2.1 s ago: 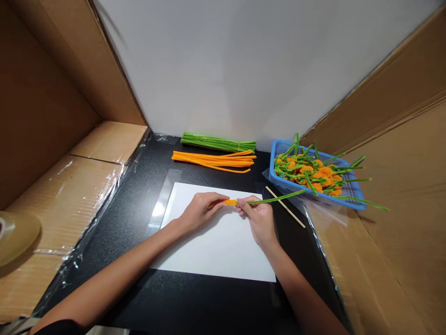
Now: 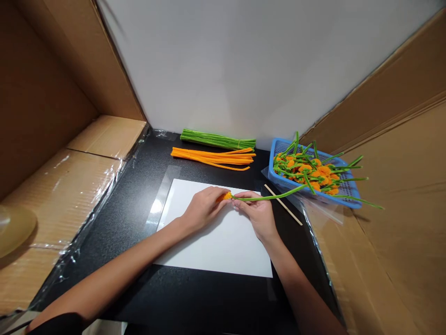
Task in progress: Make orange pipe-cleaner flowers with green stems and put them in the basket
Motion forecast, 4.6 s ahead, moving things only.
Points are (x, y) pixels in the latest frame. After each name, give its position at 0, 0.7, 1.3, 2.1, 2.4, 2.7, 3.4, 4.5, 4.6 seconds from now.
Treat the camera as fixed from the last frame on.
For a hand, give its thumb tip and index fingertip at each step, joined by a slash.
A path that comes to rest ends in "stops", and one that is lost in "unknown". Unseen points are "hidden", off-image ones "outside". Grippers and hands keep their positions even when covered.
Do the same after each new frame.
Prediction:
orange pipe-cleaner flower with green stem: (231, 196) (233, 203) (232, 201) (234, 200) (233, 202) (233, 201) (233, 200) (239, 187) (247, 198)
left hand: (229, 202)/(230, 194) (229, 206)/(233, 203) (229, 205)/(232, 201) (229, 205)/(225, 205) (227, 206)/(226, 206) (224, 206)/(225, 206) (226, 203)/(225, 202) (216, 182)/(216, 184) (222, 189)/(222, 190)
right hand: (234, 200)/(236, 196) (235, 201)/(235, 201) (236, 197)/(237, 200) (239, 195)/(239, 196) (235, 198)/(237, 197) (233, 199)/(233, 201) (235, 197)/(235, 197) (241, 196)/(242, 181) (230, 203)/(232, 185)

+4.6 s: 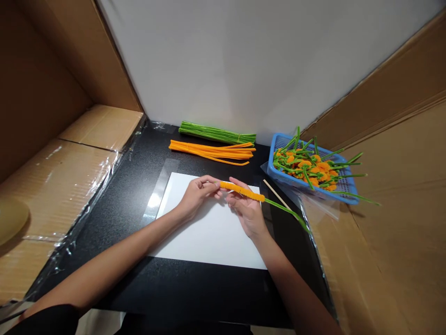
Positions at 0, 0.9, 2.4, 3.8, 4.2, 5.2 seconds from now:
orange pipe-cleaner flower with green stem: (247, 193) (242, 184) (225, 186) (230, 209) (224, 202) (223, 205)
left hand: (221, 183)/(221, 184) (212, 173)/(212, 171) (222, 184)/(218, 182) (231, 210)/(234, 208) (228, 194)/(226, 193) (228, 197)/(228, 193)
right hand: (229, 198)/(232, 180) (248, 186)/(247, 186) (264, 182)/(256, 182) (230, 201)/(226, 186) (239, 195)/(233, 187) (232, 199)/(233, 192)

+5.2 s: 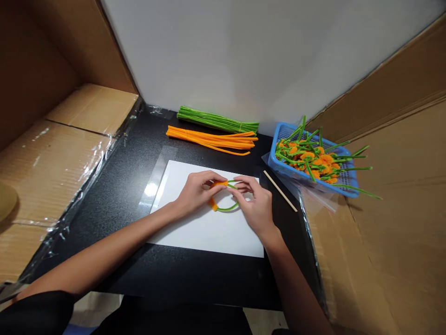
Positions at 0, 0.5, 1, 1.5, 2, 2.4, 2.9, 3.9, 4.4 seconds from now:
orange pipe-cleaner flower with green stem: (222, 195) (224, 195) (227, 184) (225, 184) (225, 189) (223, 189) (222, 189) (229, 189) (240, 176)
left hand: (227, 186)/(227, 183) (229, 193)/(229, 187) (223, 184)/(225, 178) (223, 185)/(225, 180) (223, 187)/(225, 183) (223, 184)/(218, 179) (222, 184)/(211, 182) (223, 184)/(220, 192) (201, 163)/(196, 169)
right hand: (231, 189)/(232, 182) (238, 186)/(230, 185) (246, 181)/(241, 180) (240, 183)/(240, 181) (237, 185)/(233, 184) (231, 188)/(233, 188) (229, 194)/(231, 195) (241, 182)/(242, 178) (258, 181)/(254, 182)

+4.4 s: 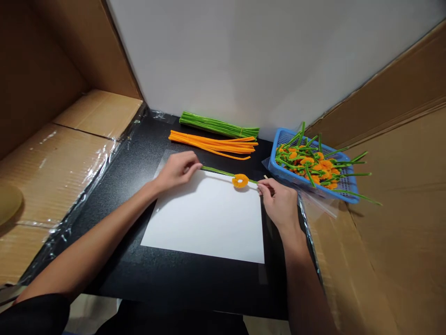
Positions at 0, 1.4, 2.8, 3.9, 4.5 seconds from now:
orange pipe-cleaner flower with green stem: (240, 181) (221, 184) (231, 190) (229, 191) (227, 192)
left hand: (201, 167)/(196, 172) (199, 177)/(205, 183) (220, 196)/(218, 197) (214, 190)/(225, 187) (218, 191)/(219, 192)
right hand: (258, 185)/(253, 186) (244, 189)/(235, 189) (228, 188)/(224, 183) stops

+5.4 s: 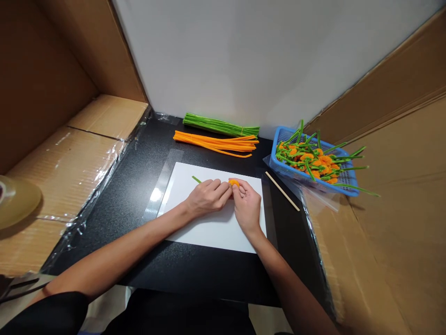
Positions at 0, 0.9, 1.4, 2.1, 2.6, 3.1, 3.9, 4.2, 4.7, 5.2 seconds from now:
orange pipe-cleaner flower with green stem: (233, 182) (235, 187) (240, 187) (234, 190) (225, 198) (226, 195) (230, 185) (233, 186) (234, 182) (231, 185)
left hand: (229, 188)/(225, 192) (224, 186)/(226, 188) (224, 185)/(225, 185) (224, 176)/(218, 156) (226, 172)/(229, 173) (226, 174)/(230, 168) (233, 189)/(230, 186) (234, 192)/(231, 189) (233, 188)/(230, 186) (233, 189)/(227, 185)
right hand: (232, 182)/(230, 181) (230, 190)/(232, 186) (234, 189)/(237, 186) (234, 185)/(228, 191) (223, 193)/(215, 196) (225, 188)/(224, 189) (236, 184)/(241, 181) (238, 182)/(246, 175) (233, 184)/(234, 176) (232, 185)/(227, 181)

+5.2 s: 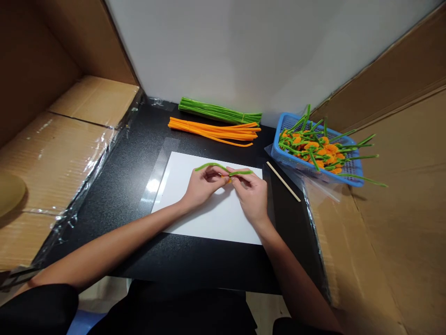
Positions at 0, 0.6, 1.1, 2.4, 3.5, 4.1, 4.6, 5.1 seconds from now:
left hand: (232, 179)/(225, 175) (232, 179)/(229, 175) (234, 179)/(228, 173) (227, 179)/(229, 177) (233, 178)/(230, 175) (229, 182)/(232, 183) (227, 179)/(227, 181) (232, 180)/(231, 175)
right hand: (231, 176)/(225, 172) (234, 178)/(227, 177) (236, 178)/(230, 176) (233, 174)/(232, 180) (231, 178)/(230, 170) (233, 177)/(233, 176) (228, 182)/(227, 173) (235, 176)/(234, 173)

